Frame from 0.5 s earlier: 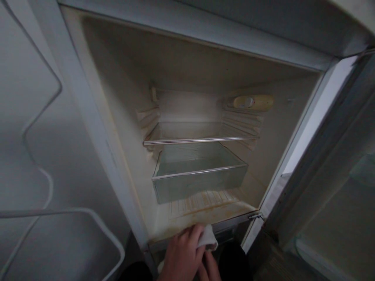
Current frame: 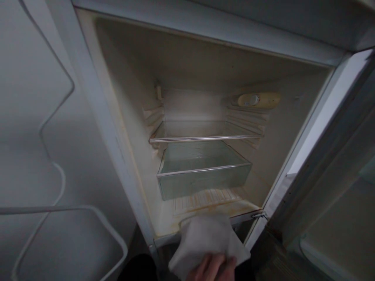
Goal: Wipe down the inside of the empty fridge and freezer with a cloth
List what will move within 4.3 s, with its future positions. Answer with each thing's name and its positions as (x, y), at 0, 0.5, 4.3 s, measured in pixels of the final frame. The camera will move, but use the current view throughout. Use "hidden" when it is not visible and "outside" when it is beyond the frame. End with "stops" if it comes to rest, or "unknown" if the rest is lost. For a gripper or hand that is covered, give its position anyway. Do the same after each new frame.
white cleaning cloth: (196, 198) (187, 169) hidden

